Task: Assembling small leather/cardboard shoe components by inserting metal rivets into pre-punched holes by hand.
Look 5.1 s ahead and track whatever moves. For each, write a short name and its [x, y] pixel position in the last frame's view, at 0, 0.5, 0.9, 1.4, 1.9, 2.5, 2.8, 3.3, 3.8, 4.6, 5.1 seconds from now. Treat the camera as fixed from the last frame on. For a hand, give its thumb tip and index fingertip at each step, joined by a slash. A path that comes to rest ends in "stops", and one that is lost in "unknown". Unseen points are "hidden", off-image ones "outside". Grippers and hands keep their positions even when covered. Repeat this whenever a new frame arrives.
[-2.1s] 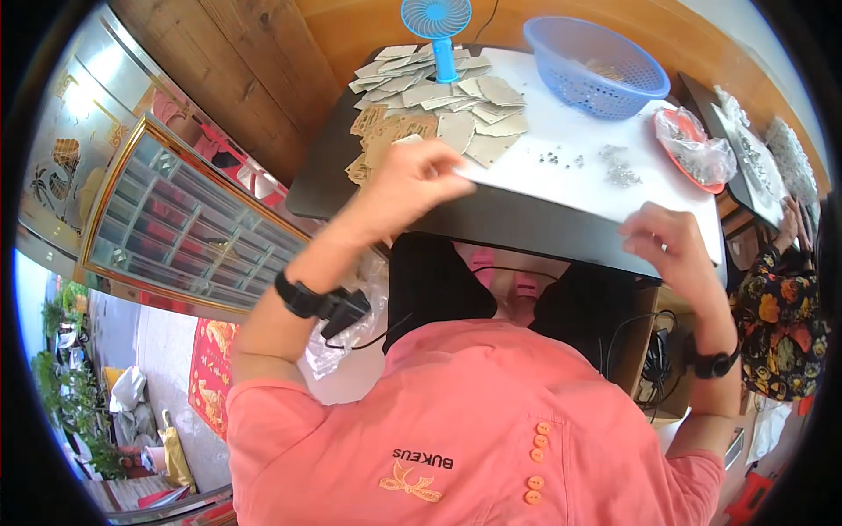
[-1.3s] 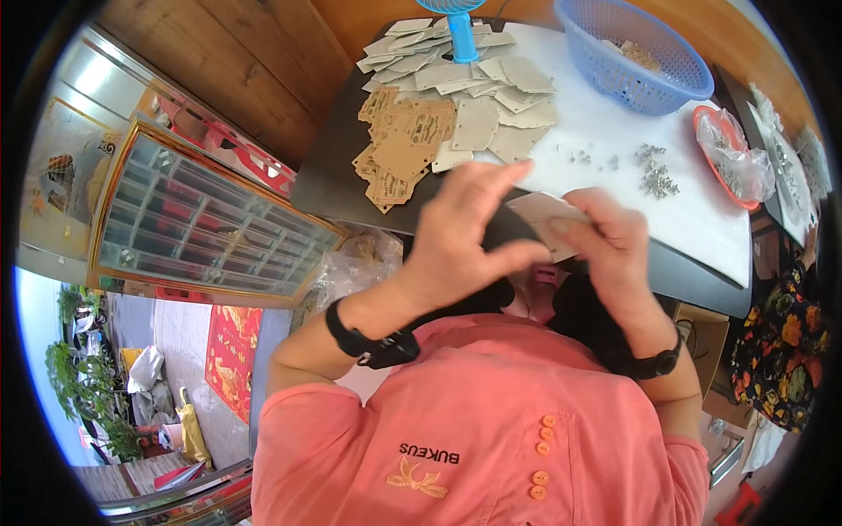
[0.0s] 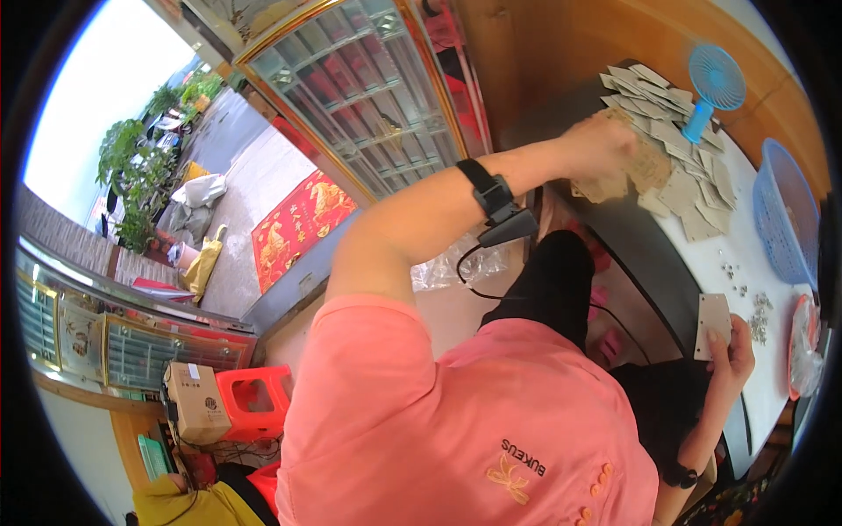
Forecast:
grey backing piece with punched holes: [712, 323] [722, 330] [714, 336] [707, 345] [708, 348] [718, 349] [723, 349] [710, 384] [709, 354] [743, 357] [732, 354]
brown printed label: [618, 138] [657, 185] [673, 302] [667, 301] [664, 300] [713, 316] [712, 308] [690, 350] [712, 333] [704, 333] [712, 330]
left hand: [615, 177]/[630, 154] [657, 198]/[660, 188] [650, 297]/[683, 297] [636, 301]/[673, 286] [633, 307]/[669, 281] [707, 326]/[705, 329] [710, 330]/[715, 325] [708, 332]/[706, 343] [683, 356]/[701, 348] [712, 307]/[705, 326] [715, 318]/[717, 319]
right hand: [716, 334]/[724, 318] [727, 336]/[732, 322] [719, 347]/[727, 331] [713, 350]/[719, 340] [719, 350]/[723, 339] [734, 344]/[732, 340] [723, 364]/[738, 354] [704, 400]/[718, 392] [718, 367]/[739, 351] [752, 372]/[755, 363] [745, 366]/[748, 356]

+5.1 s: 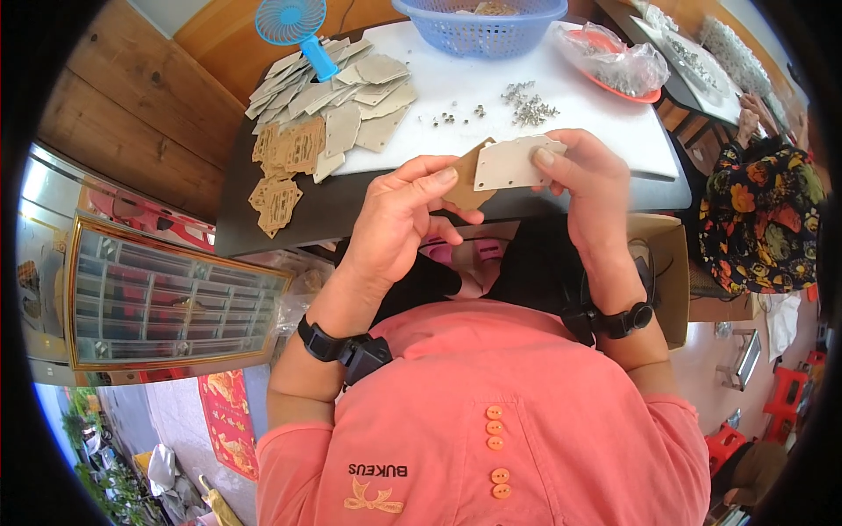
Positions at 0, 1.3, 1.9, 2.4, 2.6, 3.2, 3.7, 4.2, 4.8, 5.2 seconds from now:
grey backing piece with punched holes: [516, 162] [475, 198] [444, 175] [446, 179] [447, 179] [455, 183] [457, 183] [487, 172] [479, 185] [477, 189]
brown printed label: [466, 178] hidden [478, 180] [477, 180] [478, 180] [492, 184] [471, 178] [479, 171] [487, 164] [481, 167]
left hand: [448, 171]/[465, 163] [460, 173]/[494, 181] [458, 195]/[459, 153] [442, 192]/[449, 157] [444, 192]/[448, 155] [461, 191]/[464, 159] [460, 199]/[461, 150] [461, 202]/[454, 148] [455, 195]/[466, 162] [451, 197]/[463, 167]
right hand: [540, 152]/[537, 141] [501, 171]/[491, 143] [503, 180]/[506, 164] [504, 181]/[507, 166] [505, 178]/[507, 167] [511, 170]/[514, 161] [472, 214]/[484, 163] [514, 182]/[510, 156] [520, 190]/[521, 164] [512, 195]/[512, 172]

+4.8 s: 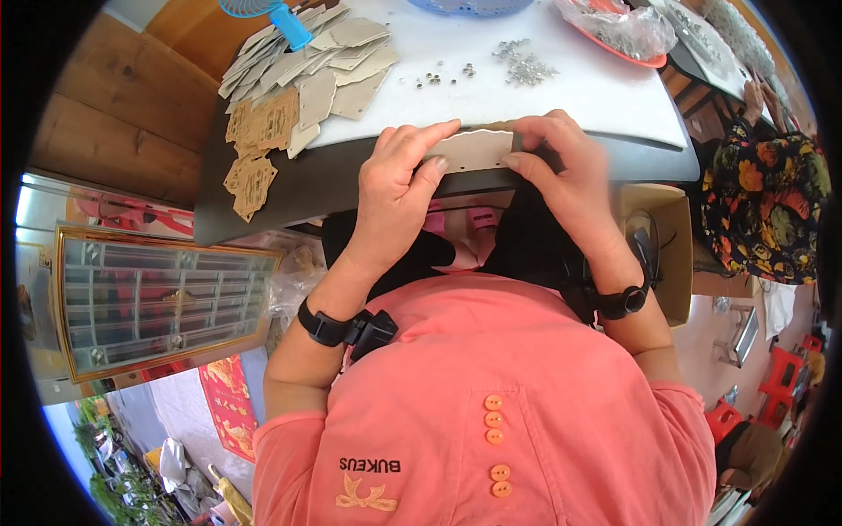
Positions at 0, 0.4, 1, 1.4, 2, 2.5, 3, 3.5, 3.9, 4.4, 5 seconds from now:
grey backing piece with punched holes: [471, 151] [469, 155] [472, 159] [469, 156] [472, 154] [473, 158] [465, 148] [474, 138] [473, 135] [475, 136] [476, 142]
left hand: [444, 162]/[456, 126] [440, 164]/[453, 131] [425, 171]/[425, 129] [439, 172]/[440, 157] [473, 155]/[481, 125] [474, 154]/[476, 122] [464, 145]/[469, 118] [474, 134]/[479, 110] [474, 130]/[479, 107] [478, 134]/[482, 112] [485, 143]/[486, 116]
right hand: [517, 157]/[518, 128] [509, 161]/[508, 137] [501, 159]/[500, 146] [493, 157]/[496, 142] [498, 147]/[499, 140] [498, 145]/[497, 140] [515, 121]/[513, 124] [566, 81]/[567, 76] [567, 85]/[568, 80] [503, 121]/[506, 116] [508, 128]/[510, 121]

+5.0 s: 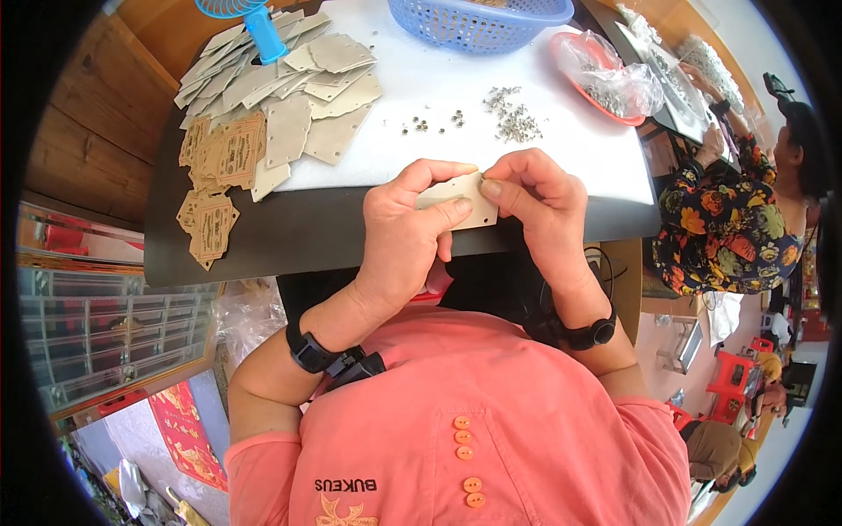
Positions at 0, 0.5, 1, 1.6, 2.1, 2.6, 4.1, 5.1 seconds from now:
grey backing piece with punched holes: [458, 200] [462, 207] [465, 211] [465, 234] [478, 271] [515, 272] [467, 231] [467, 248]
brown printed label: hidden hidden hidden [466, 228] [509, 256] [492, 256] [463, 225] [466, 242]
small metal rivet: [482, 176] [480, 178] [493, 187] [511, 224] hidden hidden hidden hidden
left hand: [468, 204]/[472, 174] [463, 207]/[470, 182] [464, 213]/[475, 187] [482, 235]/[492, 220] [498, 267]/[504, 254] [493, 278]/[507, 270] [484, 234]/[478, 220] [484, 253]/[489, 231]
right hand: [491, 186]/[494, 180] [487, 187]/[486, 183] [495, 198]/[505, 193] [508, 233]/[527, 220] [503, 266]/[521, 261] [499, 277]/[517, 277] [505, 228]/[525, 222] [503, 241]/[519, 234]

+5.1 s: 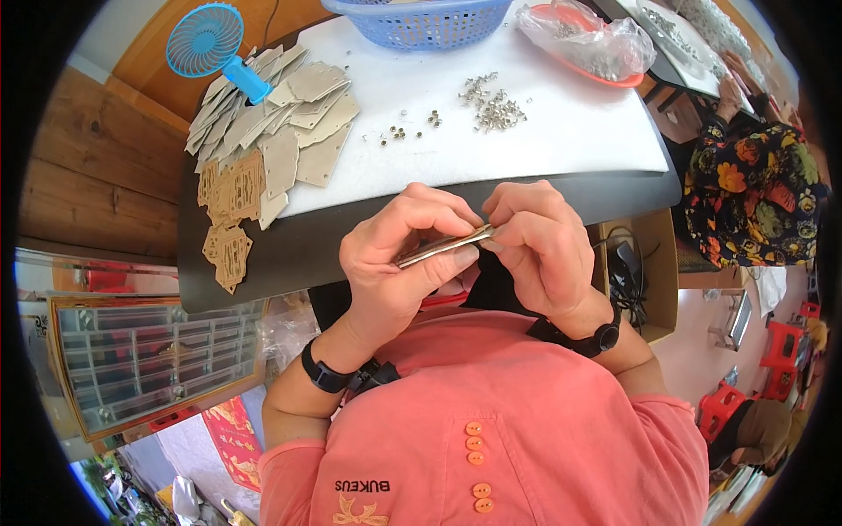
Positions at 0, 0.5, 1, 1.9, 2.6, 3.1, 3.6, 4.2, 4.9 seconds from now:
grey backing piece with punched holes: [446, 249] [445, 250] [473, 204] [470, 202] [469, 202] [468, 199] [465, 200] [464, 205] [464, 213]
small metal rivet: hidden hidden hidden hidden hidden [527, 104] [462, 175] [464, 182] hidden
left hand: [466, 252]/[464, 229] [471, 257]/[467, 234] [451, 218]/[456, 199] [446, 209]/[451, 174] [446, 203]/[449, 175] [445, 202]/[447, 173] [447, 200]/[448, 173] [449, 208]/[452, 173] [451, 224]/[454, 188]
right hand: [487, 237]/[496, 228] [489, 245]/[497, 232] [514, 189]/[514, 183] [545, 92]/[543, 84] [528, 97]/[526, 93] [535, 109]/[535, 105] [475, 183]/[476, 173] [474, 190]/[475, 181] [472, 193]/[471, 178]

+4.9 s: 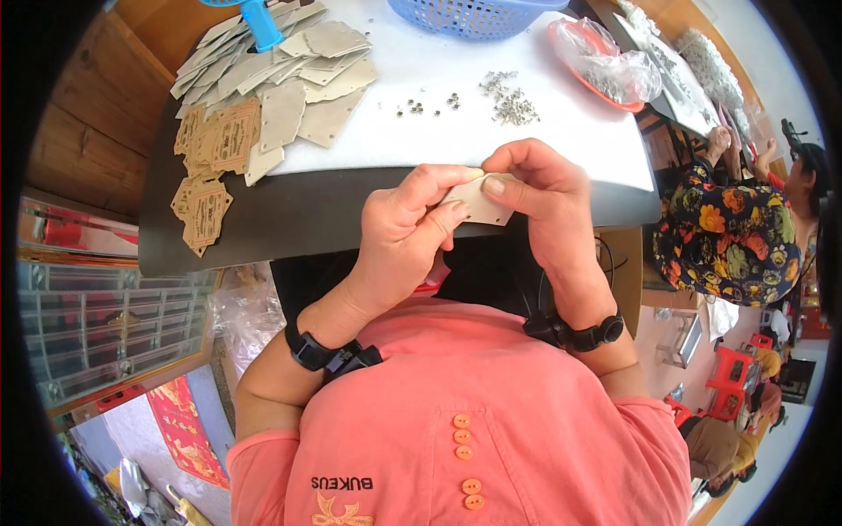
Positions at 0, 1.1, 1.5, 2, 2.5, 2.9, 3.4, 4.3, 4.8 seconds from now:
grey backing piece with punched holes: [479, 200] [495, 205] [494, 203] [486, 198] [488, 198] [486, 200] [484, 203] [428, 175] hidden
brown printed label: hidden hidden hidden hidden hidden hidden hidden [458, 201] [436, 199]
left hand: [463, 209]/[472, 174] [472, 195]/[475, 177] [470, 194]/[473, 177] [469, 186]/[473, 171] [475, 190]/[479, 167] [474, 190]/[478, 169] [470, 191]/[473, 162] [437, 230]/[440, 206] [435, 229]/[431, 206]
right hand: [489, 181]/[491, 166] [530, 73]/[527, 67] [549, 88]/[551, 87] [487, 170]/[494, 161] [485, 169]/[494, 163] [485, 167]/[493, 163] [480, 169]/[479, 151] [508, 191]/[506, 183] [484, 107]/[471, 101]

